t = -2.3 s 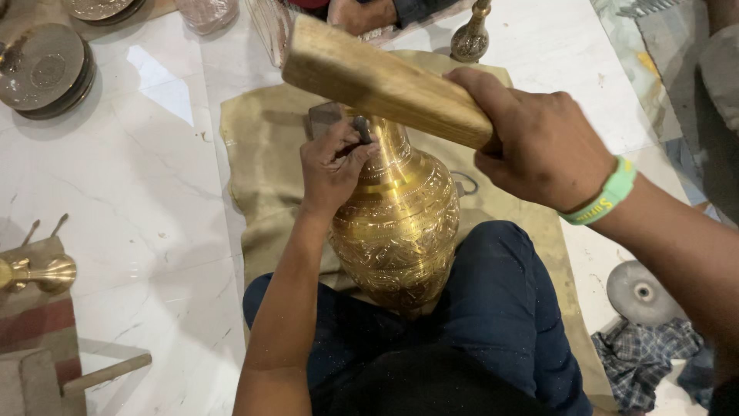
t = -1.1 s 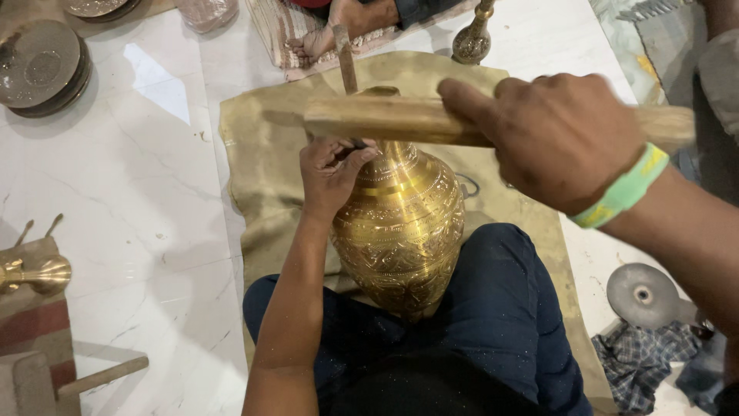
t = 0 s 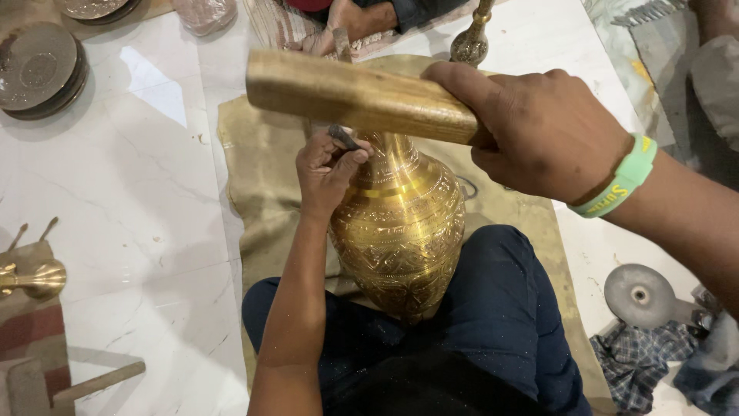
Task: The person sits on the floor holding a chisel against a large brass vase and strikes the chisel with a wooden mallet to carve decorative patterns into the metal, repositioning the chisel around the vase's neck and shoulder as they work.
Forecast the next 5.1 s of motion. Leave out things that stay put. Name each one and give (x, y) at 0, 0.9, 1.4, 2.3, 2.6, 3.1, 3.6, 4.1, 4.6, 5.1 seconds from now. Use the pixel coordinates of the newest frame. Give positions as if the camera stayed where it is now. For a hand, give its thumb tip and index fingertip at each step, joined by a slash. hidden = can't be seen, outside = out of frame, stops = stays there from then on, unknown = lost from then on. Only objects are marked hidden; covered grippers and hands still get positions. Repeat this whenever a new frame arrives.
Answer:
wooden mallet stick: (404, 102) (494, 112) (385, 105) (478, 255) (475, 228) (529, 231) (497, 227) (461, 140) (443, 173) (507, 228)
small dark steel chisel: (348, 141) (347, 145) (347, 145) (334, 151) (322, 175) (374, 140) (386, 132) (289, 169) (285, 163) (376, 150)
left hand: (366, 146)/(355, 129) (364, 143)/(348, 134) (370, 142)/(363, 128) (349, 142)/(357, 137) (330, 177)/(330, 178) (391, 152)/(376, 129) (394, 146)/(378, 116) (313, 166)/(280, 155) (301, 152)/(264, 140) (389, 158)/(369, 133)
right hand: (469, 135)/(422, 68) (489, 116)/(461, 91) (455, 123)/(408, 60) (454, 289)/(464, 240) (456, 250)/(453, 211) (493, 253)/(517, 236) (475, 261)/(493, 235) (455, 181)/(444, 135) (437, 204)/(430, 160) (479, 250)/(504, 229)

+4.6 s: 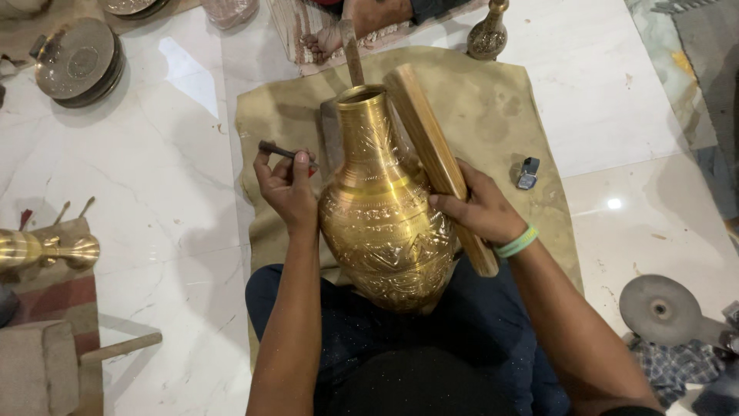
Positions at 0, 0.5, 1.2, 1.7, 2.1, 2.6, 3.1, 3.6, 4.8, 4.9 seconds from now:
wooden mallet stick: (441, 169) (512, 229) (473, 105) (460, 107) (460, 95) (505, 107) (492, 102) (451, 74) (464, 46) (495, 104)
small dark steel chisel: (285, 154) (369, 144) (369, 138) (368, 138) (366, 137) (373, 143) (370, 135) (373, 133) (377, 130) (378, 128)
left hand: (301, 144)/(266, 131) (383, 152)/(363, 127) (385, 151)/(369, 131) (382, 148)/(364, 123) (383, 149)/(362, 121) (385, 149)/(362, 122) (387, 147)/(370, 126) (389, 146)/(371, 121) (392, 145)/(374, 112) (390, 146)/(372, 115)
right hand: (432, 201)/(430, 155) (481, 250)/(509, 230) (516, 152)/(492, 80) (519, 142)/(495, 82) (508, 119)/(477, 58) (521, 120)/(490, 67) (511, 121)/(495, 85) (505, 129)/(469, 63) (505, 127)/(478, 54) (526, 130)/(497, 67)

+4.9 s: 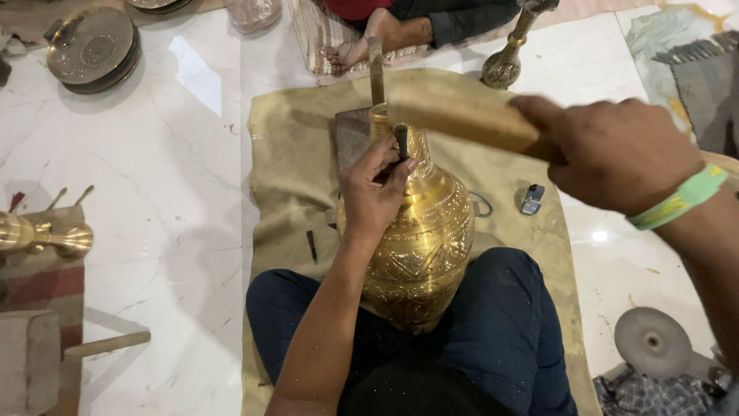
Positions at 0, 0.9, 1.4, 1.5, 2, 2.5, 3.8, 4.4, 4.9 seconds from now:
wooden mallet stick: (520, 131) (501, 86) (483, 136) (473, 96) (474, 116) (488, 129) (412, 91) (439, 107) (408, 83)
small dark steel chisel: (402, 143) (403, 143) (402, 149) (402, 144) (403, 144) (402, 145) (385, 152) stops
right hand: (548, 158)/(524, 97) (534, 167)/(514, 96) (519, 166)/(496, 103) (517, 163)/(493, 93) (503, 167)/(494, 93) (514, 180)/(502, 102) (498, 137)/(468, 81) (494, 117)/(458, 74) (484, 114)/(445, 53)

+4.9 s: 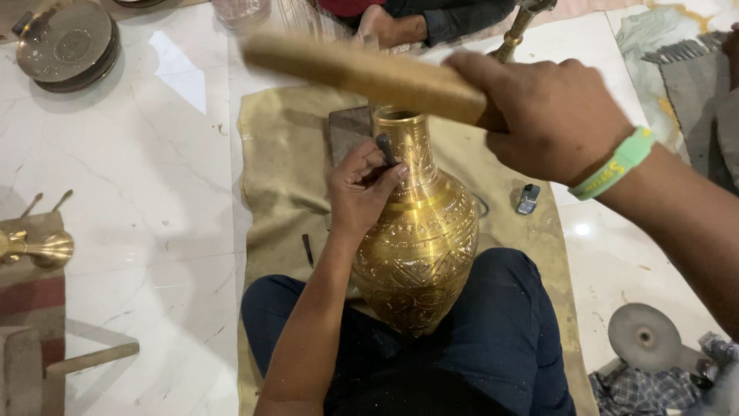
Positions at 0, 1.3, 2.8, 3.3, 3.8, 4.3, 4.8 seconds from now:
wooden mallet stick: (413, 87) (415, 95) (471, 120) (460, 101) (454, 136) (463, 144) (538, 159)
left hand: (404, 167)/(391, 140) (406, 166)/(396, 140) (407, 169)/(399, 140) (406, 171)/(401, 144) (404, 172)/(403, 153) (401, 174)/(401, 160) (402, 166)/(397, 146)
right hand: (492, 119)/(452, 56) (507, 136)/(474, 102) (521, 166)/(501, 102) (509, 172)/(495, 111) (507, 187)/(486, 122) (515, 189)/(504, 130) (512, 241)/(538, 195)

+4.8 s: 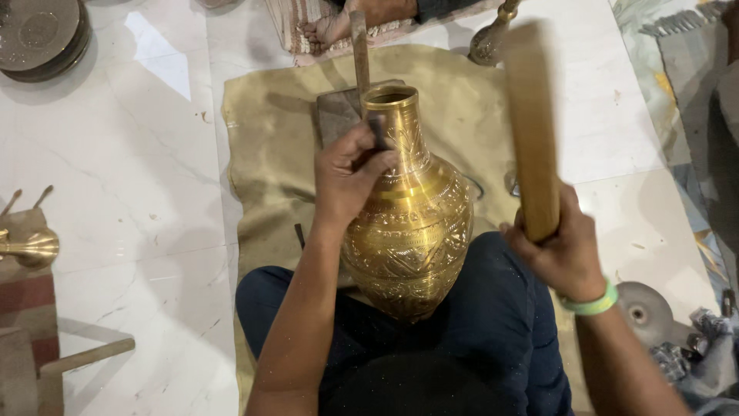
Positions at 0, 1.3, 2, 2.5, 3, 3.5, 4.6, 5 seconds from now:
wooden mallet stick: (535, 141) (512, 135) (557, 164) (548, 98) (491, 151) (502, 140) (522, 136) (540, 119)
small dark steel chisel: (380, 135) (400, 140) (427, 134) (409, 133) (414, 142) (409, 135) stops
left hand: (395, 152)/(388, 131) (412, 149)/(397, 117) (419, 157)/(427, 117) (412, 158)/(408, 121) (412, 160)/(415, 125) (408, 159)/(407, 122) stops
right hand: (508, 226)/(535, 178) (565, 170)/(543, 114) (512, 209)/(538, 175) (527, 178)/(557, 108) (529, 205)/(523, 148) (538, 198)/(534, 133) (510, 205)/(542, 146) (513, 182)/(548, 116)

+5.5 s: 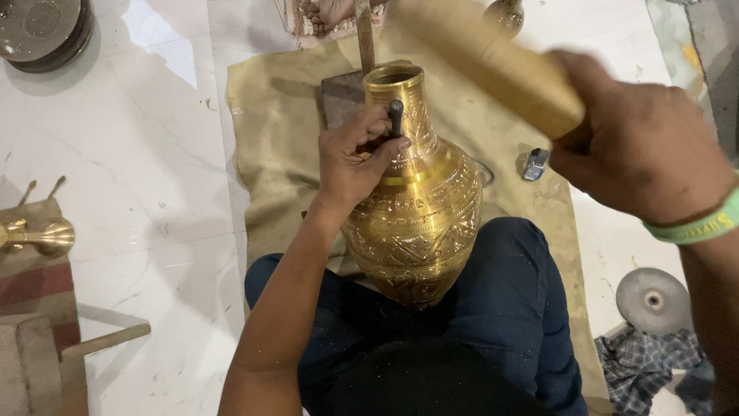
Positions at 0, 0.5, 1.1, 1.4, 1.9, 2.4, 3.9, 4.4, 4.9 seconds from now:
wooden mallet stick: (508, 75) (532, 134) (502, 134) (515, 136) (541, 96) (563, 76) (491, 239) (543, 224) (524, 230)
small dark steel chisel: (396, 120) (409, 126) (408, 131) (406, 124) (405, 126) (404, 123) (351, 135) (352, 144) (388, 130)
left hand: (407, 141)/(394, 111) (404, 151)/(405, 113) (409, 147)/(412, 117) (408, 148)/(406, 114) (407, 148)/(405, 113) (404, 147)/(400, 109) (364, 135)/(367, 126) (359, 144)/(348, 129) (406, 142)/(390, 115)
right hand: (548, 148)/(545, 57) (531, 203)/(565, 141) (546, 189)/(536, 119) (571, 192)/(559, 119) (531, 167)/(564, 85) (548, 150)/(570, 74) (470, 257)/(473, 213) (504, 246)/(526, 229) (492, 254)/(513, 244)

